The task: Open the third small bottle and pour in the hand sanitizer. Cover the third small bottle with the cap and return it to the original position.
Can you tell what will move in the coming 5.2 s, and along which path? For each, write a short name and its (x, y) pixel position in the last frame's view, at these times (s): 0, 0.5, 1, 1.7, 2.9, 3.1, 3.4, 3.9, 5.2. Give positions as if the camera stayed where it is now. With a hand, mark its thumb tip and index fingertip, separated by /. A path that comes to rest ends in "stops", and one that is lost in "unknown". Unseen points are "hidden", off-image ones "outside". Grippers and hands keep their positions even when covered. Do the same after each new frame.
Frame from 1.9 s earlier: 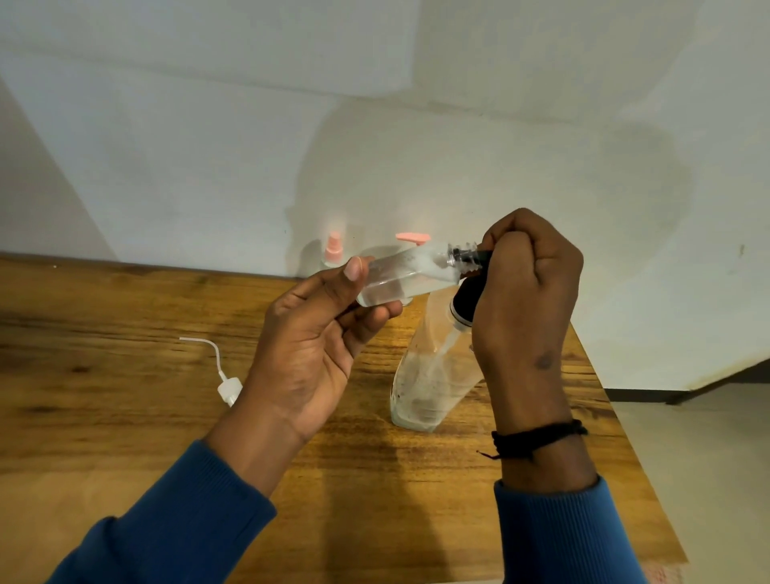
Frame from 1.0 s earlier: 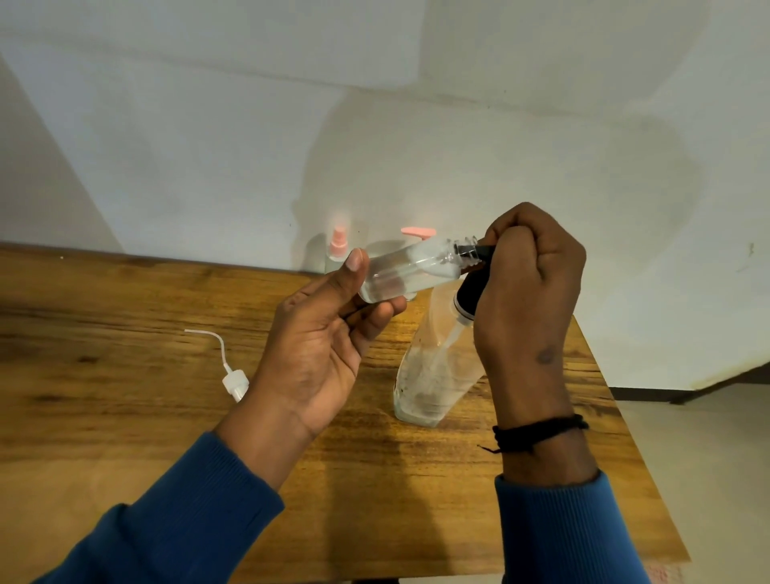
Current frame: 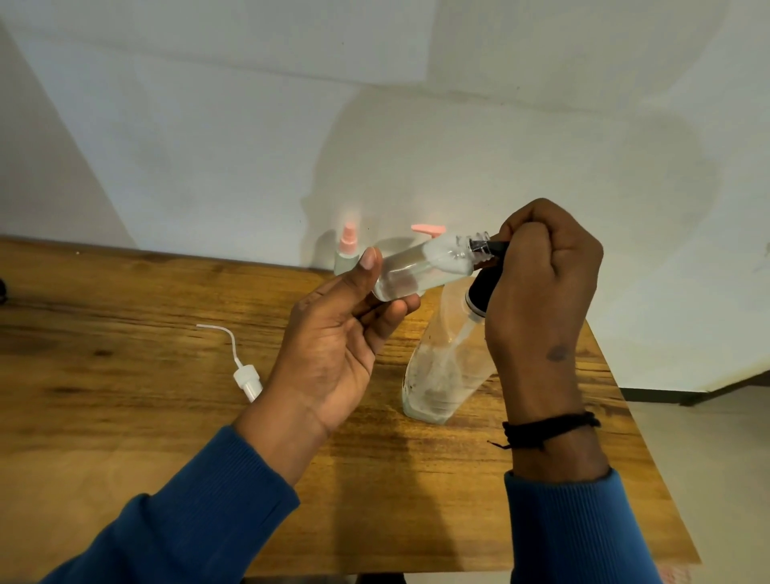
small clear bottle: (425, 267) (427, 267) (426, 268) (425, 269) (418, 270) (403, 264) (398, 257) (390, 253) (232, 302)
left hand: (378, 255)/(401, 253) (383, 259)/(405, 259) (380, 265)/(400, 261) (384, 265)/(400, 260) (379, 277)/(407, 278) (369, 278)/(403, 278) (366, 270)/(409, 274) (371, 267)/(393, 281) (259, 317)/(234, 291)
right hand: (525, 234)/(499, 250) (525, 233)/(503, 248) (521, 231)/(499, 248) (525, 231)/(500, 248) (539, 226)/(504, 224) (538, 207)/(508, 211) (491, 155)/(477, 189) (393, 181)/(420, 202) (265, 350)/(276, 348)

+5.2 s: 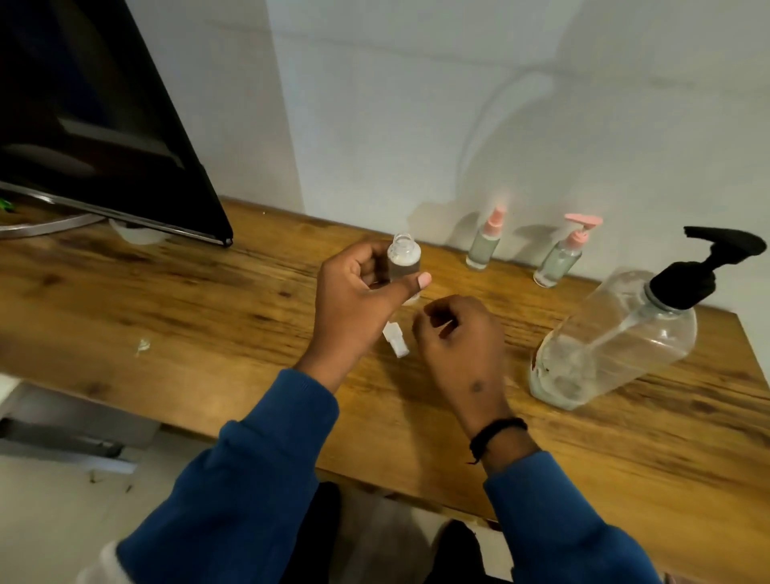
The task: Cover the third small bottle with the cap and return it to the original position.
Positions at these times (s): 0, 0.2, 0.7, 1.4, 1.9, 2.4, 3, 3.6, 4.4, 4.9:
small clear bottle: (404, 265) (395, 266) (400, 273) (407, 276) (439, 233) hidden hidden hidden hidden hidden
white spray cap with tube: (395, 337) (395, 337) (412, 326) (479, 279) (597, 211) hidden hidden hidden hidden hidden
left hand: (425, 281)/(406, 255) (415, 281)/(393, 258) (417, 289)/(400, 266) (423, 281)/(409, 261) (461, 240)/(444, 212) unknown
right hand: (419, 310)/(425, 310) (386, 328)/(404, 316) (403, 325)/(413, 320) (462, 278)/(480, 264) (557, 223)/(584, 200) unknown

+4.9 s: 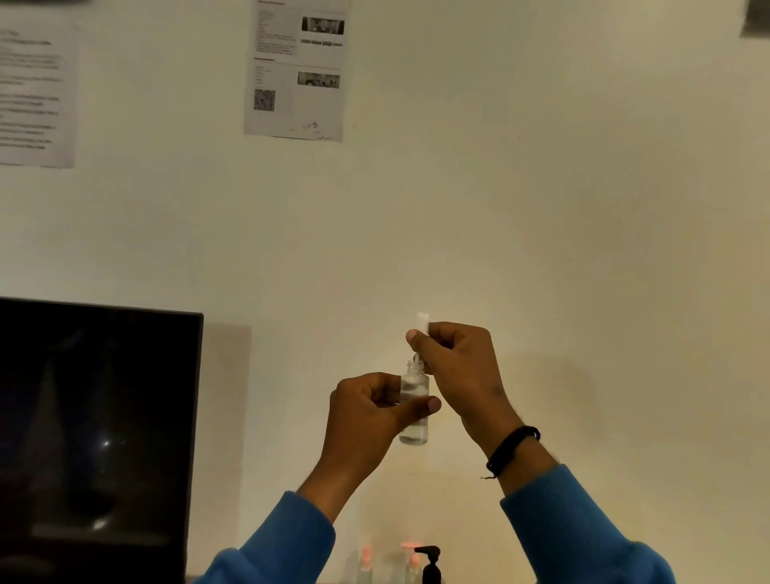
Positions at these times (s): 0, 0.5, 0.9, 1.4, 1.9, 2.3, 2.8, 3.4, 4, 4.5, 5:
small clear bottle: (414, 406) (409, 396) (409, 387) (411, 385) (414, 366) (415, 355) (418, 353) (412, 353) (405, 349) stops
white spray cap with tube: (421, 328) (412, 334) (413, 333) (414, 330) (417, 313) (418, 304) (423, 302) (413, 305) (407, 303) stops
left hand: (434, 400)/(418, 386) (431, 382)/(413, 379) (430, 372)/(412, 370) (432, 369)/(411, 372) (436, 351)/(413, 354) (436, 340)/(412, 345) (436, 338)/(415, 340) (426, 336)/(408, 344) stops
right hand: (413, 331)/(413, 347) (407, 334)/(409, 311) (405, 329)/(412, 308) (405, 327)/(413, 308) (402, 316)/(416, 297) (403, 308)/(418, 291) (402, 301)/(423, 288) (406, 303)/(414, 291) (398, 309)/(410, 289) (414, 318)/(403, 292) (398, 309)/(402, 287)

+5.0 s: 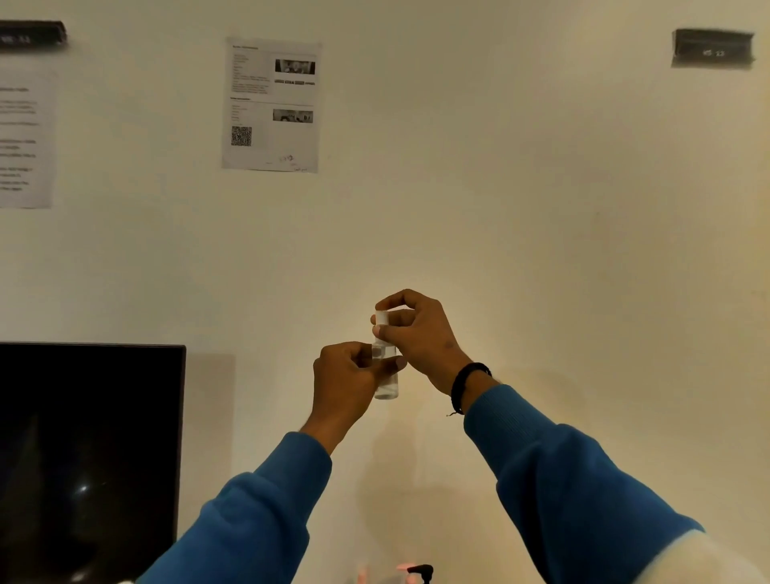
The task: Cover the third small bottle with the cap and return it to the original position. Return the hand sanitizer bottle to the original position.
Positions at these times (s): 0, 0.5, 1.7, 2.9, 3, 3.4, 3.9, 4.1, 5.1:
small clear bottle: (385, 370) (386, 365) (376, 389) (308, 577) outside outside stops
white spray cap with tube: (383, 324) (383, 319) (373, 352) (307, 550) (307, 561) outside stops
left hand: (398, 353)/(382, 361) (393, 349)/(381, 354) (379, 379)/(374, 375) (311, 582)/(307, 562) outside/(308, 574) outside outside outside outside
right hand: (375, 331)/(378, 310) (376, 324)/(377, 301) (365, 370)/(375, 368) (301, 571)/(308, 554) (302, 581)/(310, 568) outside outside outside outside

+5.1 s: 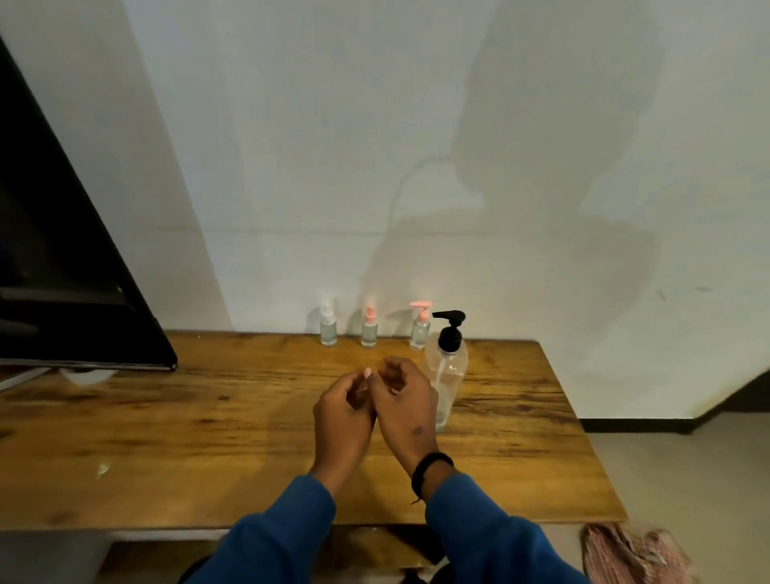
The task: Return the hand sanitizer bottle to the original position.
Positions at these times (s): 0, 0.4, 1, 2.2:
large sanitizer bottle with black pump: (446, 373) (446, 373) (452, 368) (490, 319)
left hand: (373, 382)/(379, 375) (428, 406)/(403, 370) (441, 402)/(430, 368) (472, 351)/(470, 324)
right hand: (371, 368)/(384, 355) (433, 403)/(441, 408) (446, 398)/(467, 376) (479, 333)/(495, 327)

